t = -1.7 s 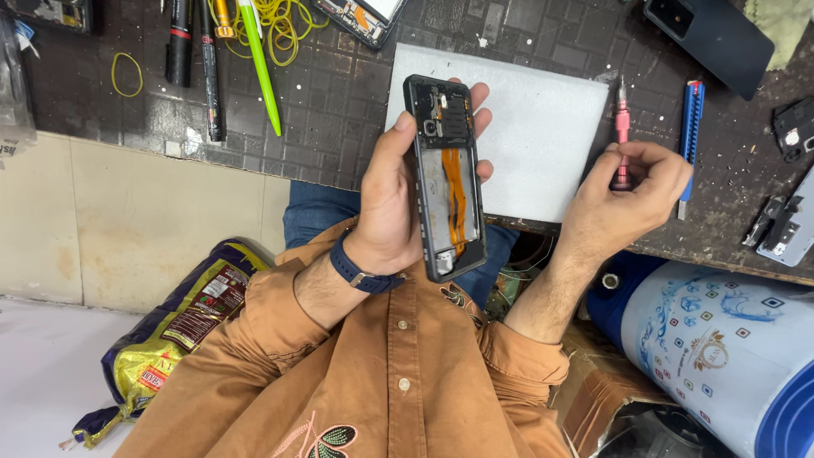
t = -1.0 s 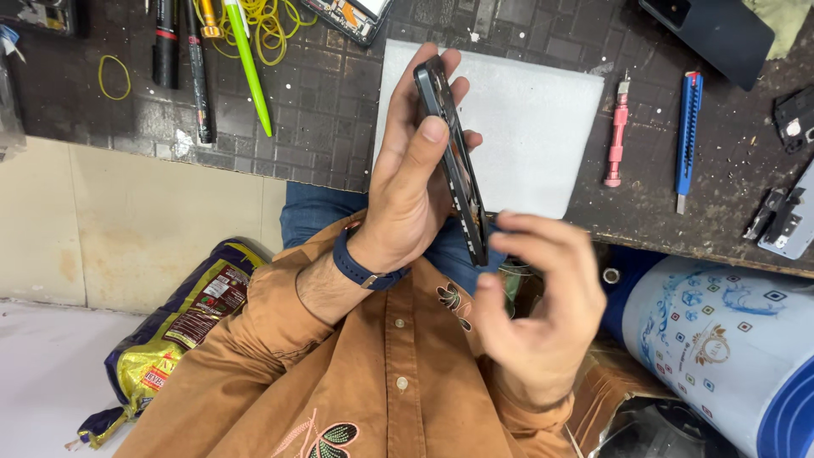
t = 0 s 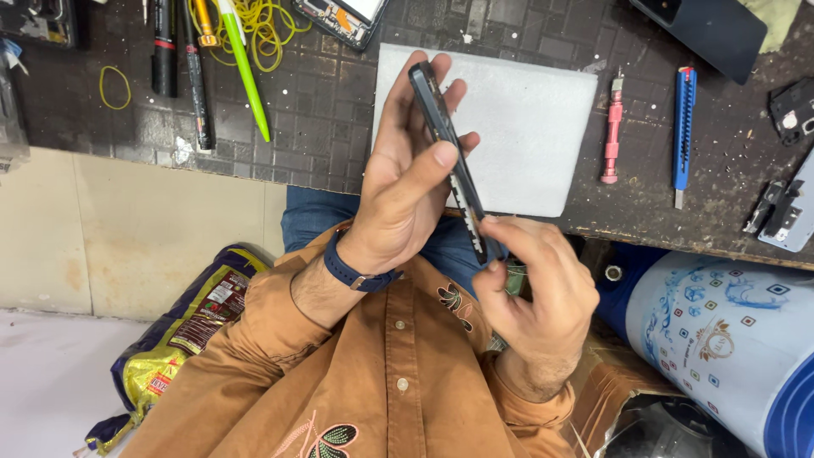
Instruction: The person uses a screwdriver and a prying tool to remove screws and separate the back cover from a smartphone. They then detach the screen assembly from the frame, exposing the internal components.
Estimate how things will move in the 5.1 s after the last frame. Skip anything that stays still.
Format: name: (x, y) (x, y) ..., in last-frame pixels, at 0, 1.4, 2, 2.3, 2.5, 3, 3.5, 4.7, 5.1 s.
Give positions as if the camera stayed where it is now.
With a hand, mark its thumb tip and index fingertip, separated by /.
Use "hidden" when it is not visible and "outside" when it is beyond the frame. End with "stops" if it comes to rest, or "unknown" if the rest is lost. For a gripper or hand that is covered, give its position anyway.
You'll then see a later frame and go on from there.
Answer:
opened smartphone with orange flex cable: (449, 163) (523, 185) (533, 194) (550, 191) (586, 167) (465, 126) (472, 127) (448, 132) (423, 135)
hollow phone frame: (450, 163) (533, 186) (542, 194) (559, 189) (591, 161) (470, 129) (488, 129) (475, 128) (484, 124)
left hand: (446, 150)/(420, 63) (534, 225)/(525, 143) (536, 234)/(538, 149) (545, 239)/(545, 139) (535, 217)/(490, 111) (472, 90)/(473, 58) (488, 94)/(460, 56) (429, 97)/(441, 39) (379, 95)/(460, 38)
right hand: (498, 254)/(498, 220) (552, 226)/(571, 204) (558, 228)/(583, 210) (553, 199)/(591, 191) (601, 199)/(645, 225) (460, 244)/(497, 226) (495, 235)/(546, 208) (496, 242)/(522, 222) (519, 241)/(546, 224)

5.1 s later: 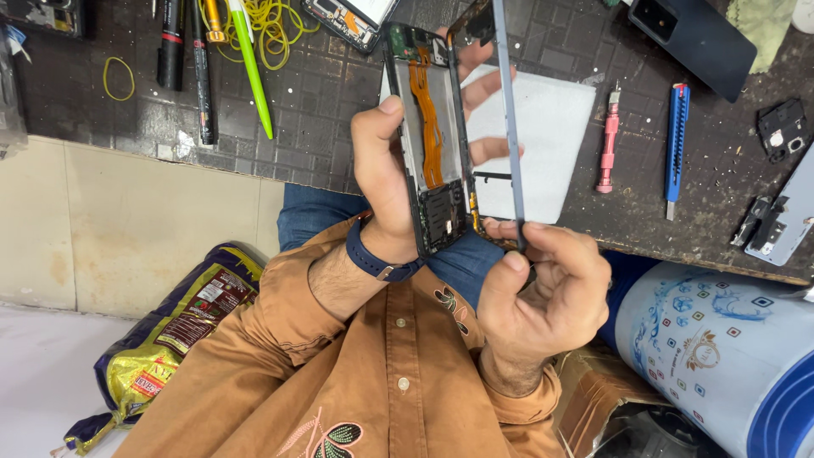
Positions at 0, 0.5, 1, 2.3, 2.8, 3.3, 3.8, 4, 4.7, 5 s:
opened smartphone with orange flex cable: (427, 140) (399, 135) (310, 127) (367, 148) (390, 155) (408, 165) (387, 159) (395, 154) (405, 131) (563, 145)
hollow phone frame: (490, 127) (514, 123) (490, 83) (772, 50) (745, 33) (635, 73) stops
black motherboard cover plate: (443, 215) (422, 207) (353, 192) (379, 217) (396, 224) (413, 231) (418, 221) (429, 218) (469, 176) (642, 101)
left hand: (387, 101)/(463, 50) (350, 101)/(417, 28) (249, 103)/(311, 21) (318, 116)/(404, 40) (340, 119)/(431, 48) (361, 117)/(451, 47) (323, 127)/(389, 17) (327, 128)/(394, 15) (343, 166)/(337, 43) (384, 139)/(473, 148)
right hand: (519, 241)/(545, 224) (584, 230)/(602, 226) (512, 193)/(529, 191) (646, 140)/(657, 131) (644, 113)/(652, 100) (652, 113)/(656, 101) (675, 132)/(674, 121) (690, 146)/(692, 137) (476, 205)/(518, 174) (673, 118)/(691, 99)

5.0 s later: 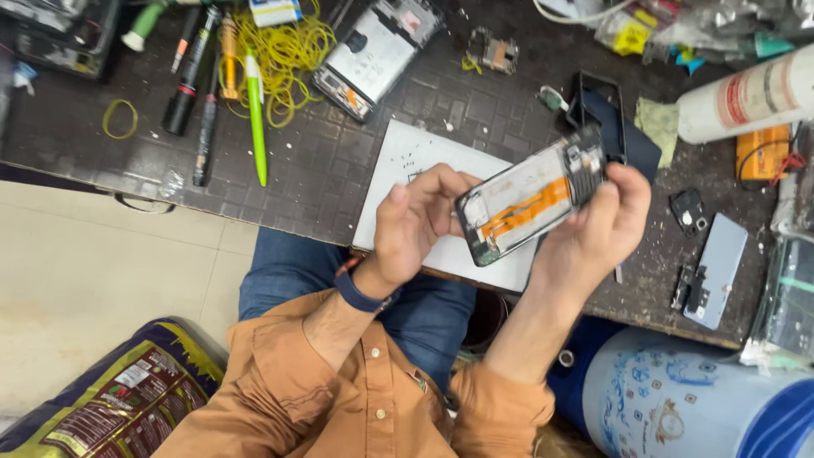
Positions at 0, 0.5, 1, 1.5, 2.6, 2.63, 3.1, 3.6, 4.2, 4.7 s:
opened smartphone with orange flex cable: (532, 197) (501, 197) (496, 194) (495, 201) (495, 196) (495, 196) (491, 191) (477, 181) (432, 158) (394, 142)
black motherboard cover plate: (584, 165) (526, 146) (523, 147) (523, 157) (523, 154) (526, 158) (586, 163) (558, 197) (522, 193) (534, 157)
left hand: (398, 185)/(465, 198) (477, 228)/(485, 194) (466, 232)/(476, 198) (469, 241)/(479, 206) (465, 236)/(482, 199) (466, 235)/(485, 197) (452, 234)/(469, 197) (434, 237)/(453, 182) (394, 232)/(410, 131) (378, 213)/(395, 113)
right hand: (602, 182)/(611, 170) (527, 180)/(555, 138) (520, 174)/(543, 150) (523, 194)/(550, 153) (526, 187)/(550, 142) (527, 187)/(551, 142) (576, 183)/(610, 146) (547, 218)/(575, 181) (512, 221)/(542, 188) (524, 187)/(553, 157)

